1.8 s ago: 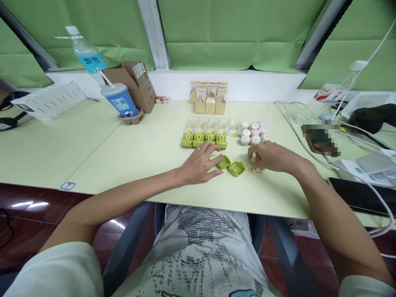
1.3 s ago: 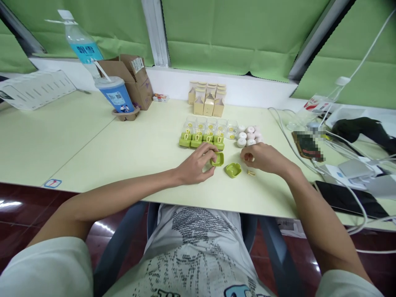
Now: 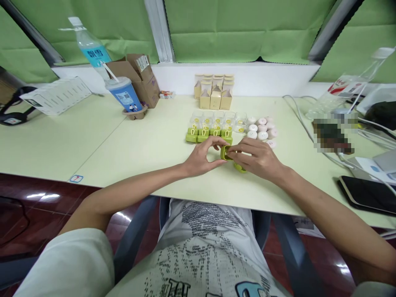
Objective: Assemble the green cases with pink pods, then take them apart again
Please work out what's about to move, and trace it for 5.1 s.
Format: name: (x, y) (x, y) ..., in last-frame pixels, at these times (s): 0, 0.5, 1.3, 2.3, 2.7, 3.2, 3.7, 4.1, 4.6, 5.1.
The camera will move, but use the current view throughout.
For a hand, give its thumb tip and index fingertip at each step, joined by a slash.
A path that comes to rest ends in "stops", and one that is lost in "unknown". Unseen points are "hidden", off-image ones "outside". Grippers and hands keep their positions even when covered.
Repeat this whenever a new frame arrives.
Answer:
green case shell: (225, 153) (225, 149) (234, 147) (226, 150) (240, 131) stops
green case shell: (239, 167) (239, 167) (239, 167) (239, 167) (239, 167) (239, 167) (239, 167) (239, 167) (237, 169) (237, 179)
yellow cord loop: hidden hidden hidden (220, 144) (239, 127) stops
yellow cord loop: (262, 168) (262, 168) (262, 168) (262, 168) (262, 168) (262, 168) (262, 168) (262, 168) (254, 166) (239, 150)
left hand: (228, 162)/(227, 144) (229, 160)/(226, 141) (228, 156)/(229, 140) (225, 145)/(218, 149) (190, 119)/(185, 114) (196, 122)/(192, 118) (197, 119)/(190, 117) (214, 138)/(218, 137) (233, 179)/(232, 176) (236, 191)/(235, 186)
right hand: (231, 153)/(227, 159) (230, 152)/(224, 155) (228, 148)/(230, 141) (225, 158)/(223, 144) (238, 137)/(241, 131) (239, 136)/(238, 132) (243, 137)/(241, 139) (234, 146)/(233, 148) (251, 169)/(257, 169) (239, 153)/(240, 151)

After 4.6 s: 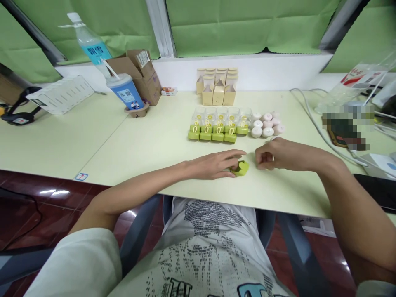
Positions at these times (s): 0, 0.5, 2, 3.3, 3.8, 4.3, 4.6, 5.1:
green case shell: (240, 167) (241, 177) (229, 147) (234, 152) (233, 149) (243, 134) (242, 136) (243, 139)
yellow cord loop: (259, 164) (243, 148) hidden (225, 145) (225, 142) (243, 129) (243, 130) (244, 132)
left hand: (236, 177)/(235, 174) (239, 189)/(238, 184) (231, 153)/(238, 137) (231, 149)/(226, 154) (231, 143)/(226, 149) (192, 114)/(188, 109) (198, 118)/(195, 114) (193, 109)/(194, 103)
right hand: (255, 167)/(262, 167) (243, 151)/(244, 149) (231, 149)/(228, 151) (229, 155)/(234, 146) (236, 150)/(235, 143) (243, 139)/(242, 138) (241, 141)/(239, 138) (255, 109)/(247, 110)

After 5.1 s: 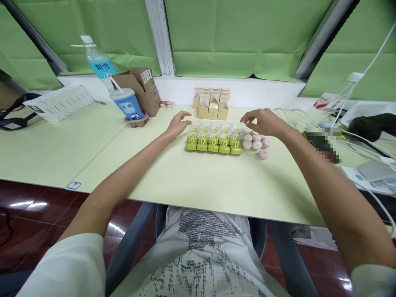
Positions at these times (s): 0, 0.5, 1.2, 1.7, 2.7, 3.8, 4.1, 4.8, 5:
pink pod: (263, 154) (263, 154) (263, 154) (263, 154) (259, 156) (228, 151) (225, 155) (258, 163) hidden
left hand: (191, 123)/(192, 117) (211, 120)/(213, 118) (211, 126)/(214, 125) (212, 126)/(215, 125) (199, 137)/(201, 139) (196, 152)/(194, 148) (195, 152)/(197, 142) (205, 162)/(211, 142) (208, 161)/(211, 140)
right hand: (247, 125)/(240, 126) (227, 126)/(226, 125) (224, 125)/(225, 123) unknown

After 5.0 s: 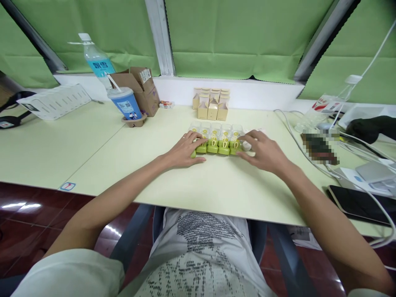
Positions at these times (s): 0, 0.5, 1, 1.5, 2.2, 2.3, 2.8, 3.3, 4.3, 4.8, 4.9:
green case shell: (235, 150) hidden hidden hidden (246, 176) (247, 177) (249, 177) stops
green case shell: (193, 154) hidden hidden hidden hidden hidden hidden (190, 173) stops
green case shell: (201, 149) (205, 153) (206, 155) (193, 161) (192, 168) (193, 169) (193, 170) (202, 179) stops
green case shell: (212, 149) (216, 154) (218, 156) (205, 163) (205, 168) (206, 170) (206, 172) (218, 175) stops
green case shell: (223, 150) (228, 154) (229, 157) (218, 163) (218, 168) (219, 168) (220, 170) (232, 174) stops
green case shell: (213, 143) (213, 143) (213, 143) (213, 143) (212, 146) (212, 150) (213, 154) (212, 158) stops
green case shell: (224, 144) hidden hidden hidden hidden hidden (223, 161) stops
left hand: (207, 162)/(210, 141) (212, 161)/(214, 145) (214, 164)/(218, 145) (205, 151)/(208, 142) (206, 160)/(210, 150) (207, 162)/(211, 150) (209, 166)/(217, 150) (204, 152)/(208, 142) unknown
right hand: (238, 153)/(238, 143) (220, 157)/(220, 144) (218, 161)/(219, 145) (221, 155)/(221, 143) (208, 163)/(206, 156) (207, 159)/(207, 158) (221, 176)/(215, 148) (230, 159)/(223, 145) (232, 145)/(230, 125) (217, 145)/(218, 119) (215, 144)/(216, 120)

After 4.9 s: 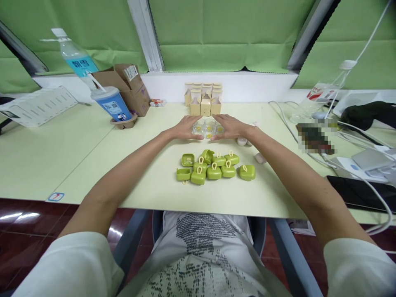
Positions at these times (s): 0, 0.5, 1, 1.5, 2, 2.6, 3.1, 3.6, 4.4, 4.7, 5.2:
green case shell: (187, 160) (187, 160) (187, 160) (187, 160) (187, 160) (187, 160) (186, 157) (206, 146) (208, 152) (207, 151) (215, 149)
pink pod: (260, 158) (260, 158) (260, 158) (260, 158) (260, 156) (251, 142) (250, 141) (230, 140) (218, 153) (215, 151) (212, 148)
left hand: (205, 139)/(204, 115) (204, 139)/(203, 118) (203, 140)/(204, 117) (204, 133)/(202, 108) (191, 141)/(192, 116) (196, 129)/(195, 115) (186, 163)/(194, 152) (217, 162)/(210, 140) (220, 167)/(217, 143) (222, 169)/(213, 145) (220, 157)/(221, 142)
right hand: (209, 141)/(209, 116) (207, 138)/(208, 120) (208, 138)/(208, 117) (239, 123)/(244, 125) (255, 162)/(261, 158) (241, 142)/(243, 135) (242, 140)/(244, 130) (226, 152)/(229, 135) (220, 158)/(217, 146) (217, 162)/(218, 146) (218, 155)/(217, 142)

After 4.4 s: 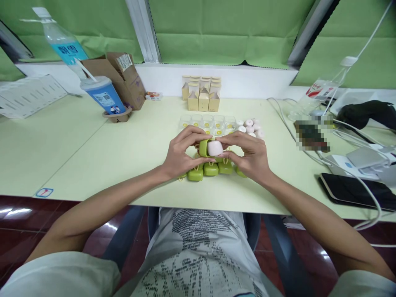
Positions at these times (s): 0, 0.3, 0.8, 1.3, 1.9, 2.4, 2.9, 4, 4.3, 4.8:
green case shell: (205, 148) (204, 147) (212, 146) (222, 143) (223, 145) (232, 130) (212, 148) (182, 136) stops
pink pod: (215, 148) (212, 147) (210, 143) (213, 146) (213, 147) (223, 127) hidden hidden hidden hidden
left hand: (217, 163)/(214, 139) (219, 166)/(210, 141) (217, 153)/(218, 138) (219, 156)/(220, 140) (216, 161)/(219, 139) (210, 153)/(212, 145) (217, 160)/(222, 137) (187, 141)/(182, 134) stops
right hand: (217, 154)/(214, 142) (214, 159)/(216, 142) (215, 152)/(215, 138) (221, 152)/(218, 146) (221, 156)/(220, 145) (223, 142)/(229, 123) (219, 149)/(218, 148) (230, 143)/(224, 146) stops

